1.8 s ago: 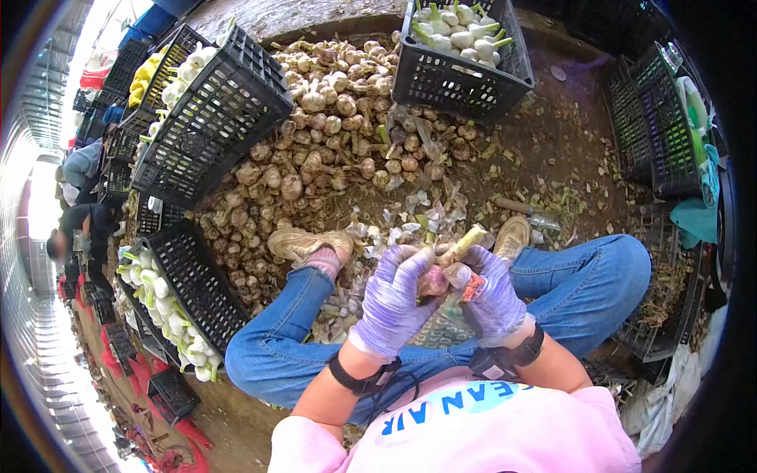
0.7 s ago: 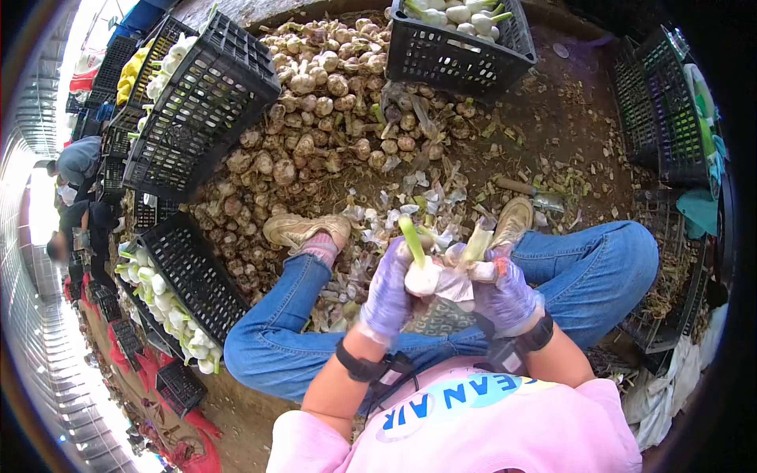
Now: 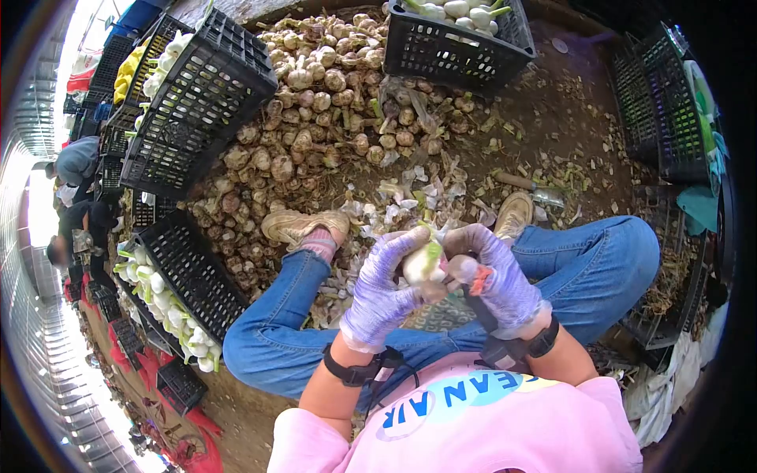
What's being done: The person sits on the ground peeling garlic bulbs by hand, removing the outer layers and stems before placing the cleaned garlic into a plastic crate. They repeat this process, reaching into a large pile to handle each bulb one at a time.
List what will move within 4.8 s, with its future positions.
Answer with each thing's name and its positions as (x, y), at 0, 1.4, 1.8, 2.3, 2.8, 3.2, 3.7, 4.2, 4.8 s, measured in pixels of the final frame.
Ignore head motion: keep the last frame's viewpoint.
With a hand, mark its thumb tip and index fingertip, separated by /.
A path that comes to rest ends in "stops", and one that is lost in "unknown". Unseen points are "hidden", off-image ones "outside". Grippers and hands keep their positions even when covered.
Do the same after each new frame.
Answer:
garlic bulb with green stem: (423, 266) (384, 246) (401, 217) (372, 190) (377, 161) (405, 241) (395, 308) (386, 301) (391, 304)
brownish garlic bulb: (375, 155) (375, 155) (375, 155) (375, 155) (395, 158) (430, 216) (419, 276) (415, 274) (405, 258)
left hand: (441, 291)/(420, 233) (356, 259)/(370, 223) (374, 228)/(388, 215) (363, 169)/(365, 172) (384, 160)/(384, 154) (443, 240)/(429, 195) (432, 298)/(408, 256) (420, 299)/(407, 251) (380, 272)/(393, 233)
right hand: (452, 259)/(451, 243) (473, 248)/(465, 242) (433, 250)/(436, 217) (445, 216)/(445, 204) (447, 199)/(448, 183) (447, 221)/(441, 204) (437, 268)/(432, 252) (438, 275)/(428, 260) (439, 289)/(429, 241)

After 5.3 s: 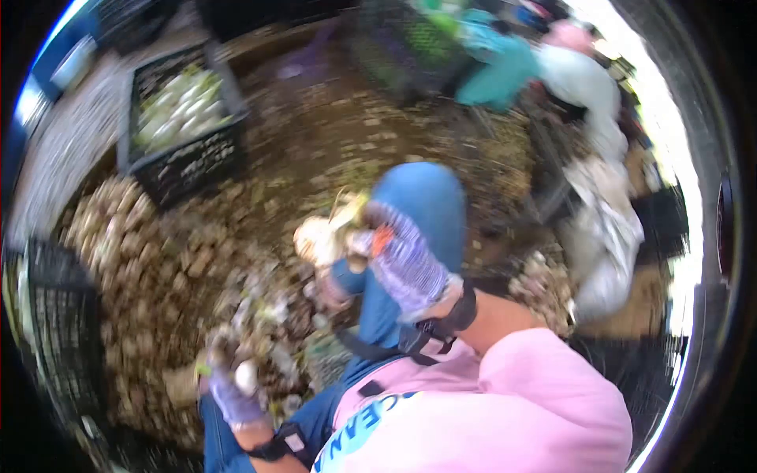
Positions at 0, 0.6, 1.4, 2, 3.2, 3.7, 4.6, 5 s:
garlic bulb with green stem: (246, 377) (249, 350) hidden hidden hidden hidden hidden hidden
garlic bulb with stem: (182, 283) (182, 283) (182, 283) (196, 274) (251, 370) (237, 362) (225, 369) (225, 374)
left hand: (214, 354)/(222, 335) (222, 332)/(240, 328) (108, 231)/(107, 230) (202, 280)/(190, 267) (210, 367)/(247, 347) (210, 368)/(224, 339) (206, 396)/(207, 342) (198, 383)/(205, 359)
right hand: (355, 238)/(349, 215) (558, 261)/(550, 255) (248, 292)/(234, 283) (248, 292)/(240, 284) (280, 364)/(255, 349) (248, 348)/(240, 341) (265, 330)/(257, 324) (271, 250)/(257, 234)

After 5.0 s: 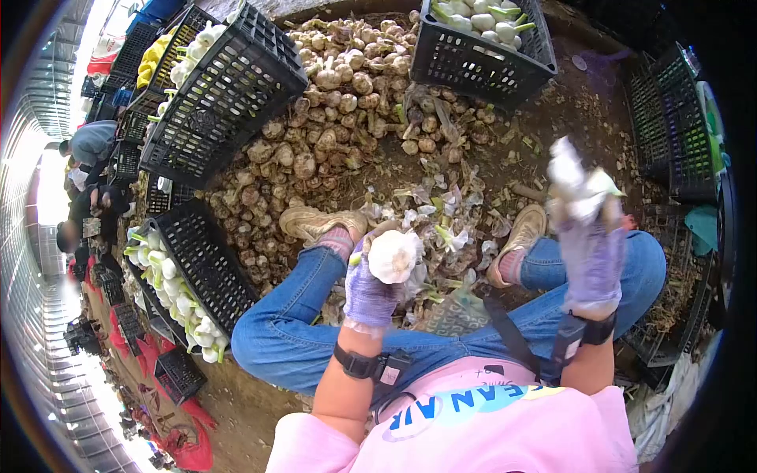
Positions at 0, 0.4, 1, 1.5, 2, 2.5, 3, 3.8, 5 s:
garlic bulb with stem: (393, 255) (446, 243) hidden hidden hidden hidden hidden hidden hidden
garlic bulb with pointed stem: hidden hidden (460, 134) (473, 119) (395, 154) (433, 246) (435, 269) (428, 264) (418, 238)
translucent plastic scrap: (434, 108) (434, 108) (434, 108) (434, 108) (369, 150) (380, 181) stops
left hand: (361, 242)/(387, 227) (421, 222)/(435, 218) (424, 105)/(419, 98) (472, 132)/(479, 123) (379, 169)/(375, 160) (444, 279)/(429, 220) (434, 285)/(433, 248) (417, 250)/(431, 234) (393, 236)/(400, 213)
right hand: (574, 208)/(562, 183) (467, 271)/(467, 252) (474, 225)/(471, 210) (468, 215)/(466, 206) (463, 225)/(463, 203) (454, 251)/(442, 233) (457, 255)/(448, 245) (450, 274)/(442, 263) (513, 240)/(501, 206)

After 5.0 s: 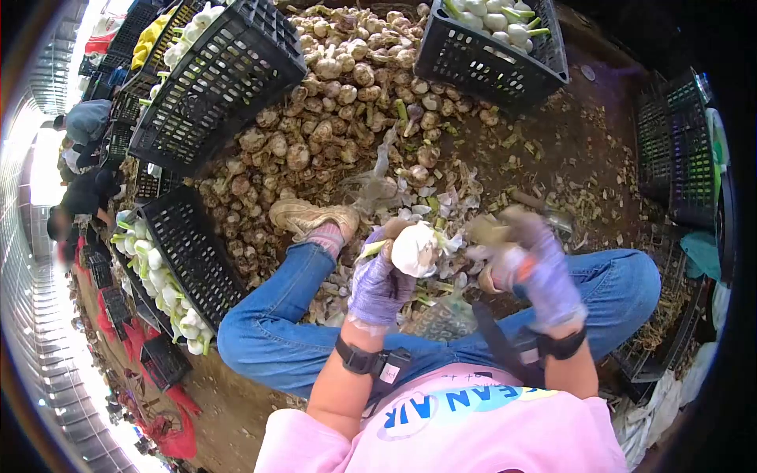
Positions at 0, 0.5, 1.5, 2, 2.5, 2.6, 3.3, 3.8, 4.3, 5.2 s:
garlic bulb with pointed stem: (415, 250) (417, 218) hidden hidden hidden hidden hidden hidden hidden hidden
purplish garlic bulb with stem: (418, 174) (418, 174) (423, 175) (451, 248) (442, 287) (441, 290) (440, 273) (413, 232) (436, 189) hidden
garlic bulb with long stem: (383, 188) (383, 188) (383, 188) (383, 188) (383, 188) (383, 188) (383, 188) (383, 188) (402, 204) (436, 233)
translucent plastic scrap: (375, 177) (375, 177) (375, 177) (375, 177) (375, 177) (375, 177) (375, 177) (375, 177) (375, 177) (418, 201)
left hand: (388, 245)/(396, 219) (397, 210)/(403, 199) (420, 183)/(417, 174) (465, 276)/(446, 220) (445, 312)/(435, 258) (445, 316)/(435, 260) (439, 277)/(430, 244) (389, 240)/(395, 210) (423, 183)/(416, 172) (406, 205)/(407, 197)
right hand: (515, 262)/(504, 222) (437, 306)/(433, 292) (470, 230)/(470, 210) (478, 245)/(466, 233) (465, 280)/(456, 263) (465, 286)/(456, 270) (494, 274)/(464, 259) (553, 252)/(539, 210) (448, 304)/(447, 303) (453, 239)/(465, 205)

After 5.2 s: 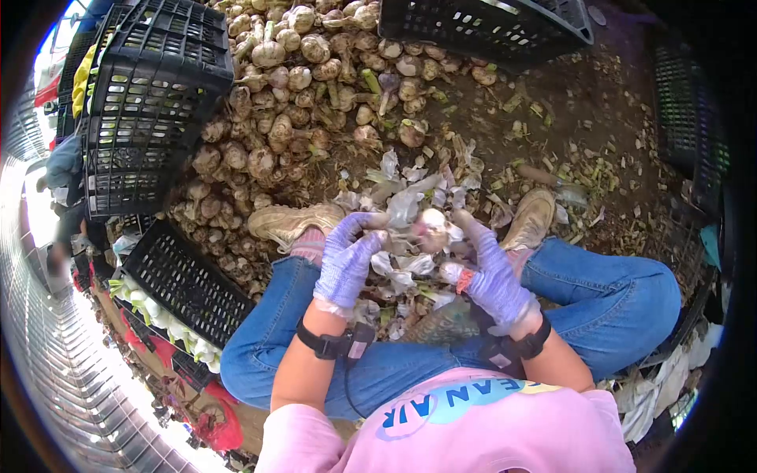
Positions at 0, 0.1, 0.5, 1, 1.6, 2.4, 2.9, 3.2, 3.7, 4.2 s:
garlic bulb with long stem: (431, 231) (448, 251) (478, 254) (433, 310) (418, 325) (419, 328) (421, 293) (387, 283) (390, 216) hidden
translucent plastic scrap: (402, 209) (416, 223) (372, 264) hidden hidden hidden hidden hidden hidden hidden
left hand: (383, 235)/(384, 221) (394, 248)/(394, 234) (373, 315)/(384, 297) (445, 375)/(417, 323) (369, 360)/(433, 356) (401, 419)/(429, 341) (383, 372)/(379, 343) (345, 347)/(377, 298) (364, 241)/(371, 228) (412, 145)/(393, 128)
right hand: (446, 271)/(460, 221) (440, 277)/(450, 228) (522, 282)/(499, 248) (473, 356)/(473, 320) (457, 378)/(450, 352) (508, 342)/(462, 334) (603, 317)/(582, 268) (462, 374)/(485, 320) (428, 371)/(424, 354) (468, 267)/(469, 250)

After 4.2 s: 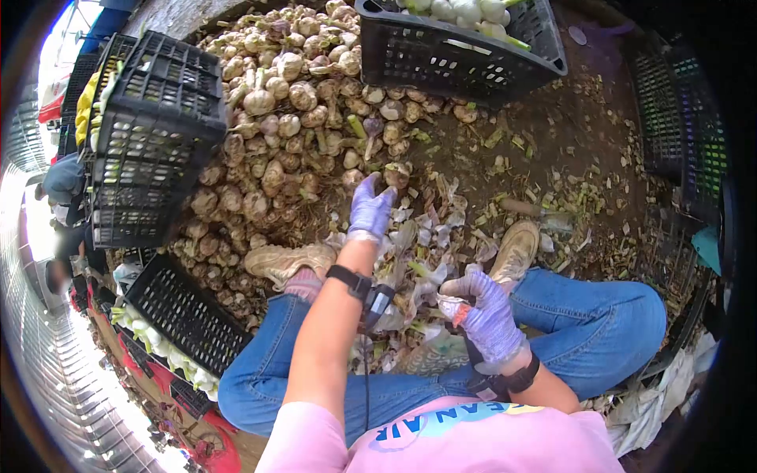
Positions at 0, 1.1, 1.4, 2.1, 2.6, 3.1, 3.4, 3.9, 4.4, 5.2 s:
brown garlic bulb with stem: (395, 176) (409, 354) (402, 361) (394, 358) (393, 343) (411, 347) (407, 352) (402, 350) (391, 321) (404, 335)
left hand: (394, 189)/(377, 173) (406, 407)/(387, 357) (393, 430)/(381, 353) (374, 434)/(379, 356) (367, 352)/(400, 346) (384, 375)/(394, 328) (382, 399)/(408, 353) (368, 405)/(364, 380) (347, 352)/(373, 334) (363, 384)/(375, 358)
right hand: (443, 307)/(444, 290) (416, 384)/(420, 367) (419, 402)/(415, 386) (415, 395)/(407, 370) (418, 386)/(413, 364) (433, 378)/(422, 355) (442, 399)/(423, 350) (503, 352)/(499, 324) (409, 396)/(413, 384) (465, 357)/(467, 335)

